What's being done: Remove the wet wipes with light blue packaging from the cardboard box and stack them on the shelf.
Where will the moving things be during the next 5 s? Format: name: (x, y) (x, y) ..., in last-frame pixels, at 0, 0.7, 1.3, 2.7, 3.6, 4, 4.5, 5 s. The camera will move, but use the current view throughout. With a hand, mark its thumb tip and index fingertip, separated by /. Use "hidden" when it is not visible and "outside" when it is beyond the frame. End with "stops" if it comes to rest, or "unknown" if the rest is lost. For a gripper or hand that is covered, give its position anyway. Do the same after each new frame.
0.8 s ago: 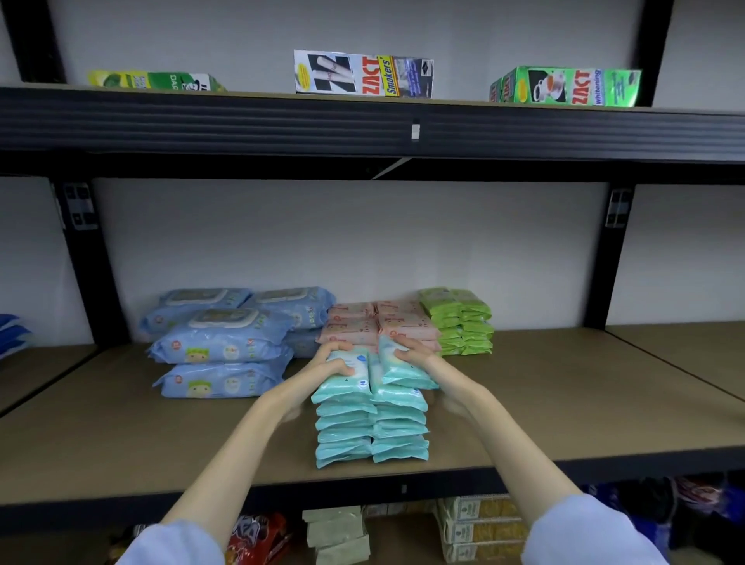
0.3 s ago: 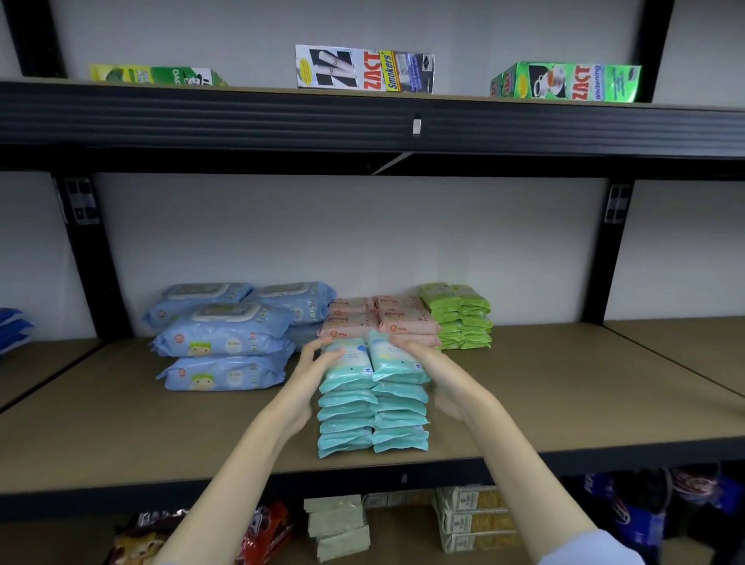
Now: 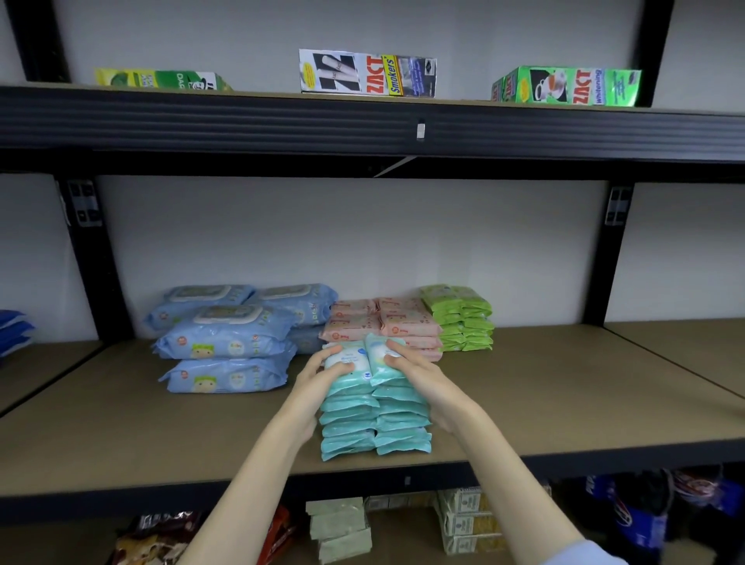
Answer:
stack of light blue wet wipe packs: (375, 400) (384, 398) (547, 357) (531, 332) (510, 315) stops
left hand: (353, 365)/(346, 348) (369, 362)/(359, 345) (534, 328)/(533, 317) (531, 365)/(521, 300) (505, 334)/(504, 287) (470, 335)/(456, 275) (455, 332)/(446, 288) (404, 336)/(383, 306)
right hand: (380, 356)/(380, 338) (395, 355)/(393, 335) (559, 328)/(551, 315) (554, 364)/(551, 296) (526, 337)/(516, 287) (508, 340)/(507, 279) (474, 338)/(463, 287) (456, 342)/(447, 306)

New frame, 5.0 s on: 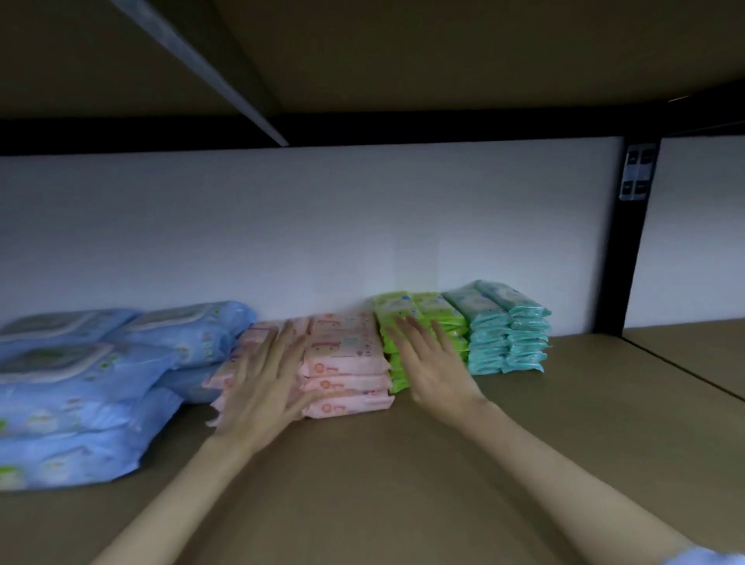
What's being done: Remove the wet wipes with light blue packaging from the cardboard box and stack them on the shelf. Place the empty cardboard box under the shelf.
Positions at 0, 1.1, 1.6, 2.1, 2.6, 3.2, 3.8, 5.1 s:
left hand: (326, 382)/(303, 334) (297, 417)/(284, 349) outside outside outside outside outside outside
right hand: (413, 380)/(397, 328) (319, 435)/(335, 357) outside outside outside outside outside unknown

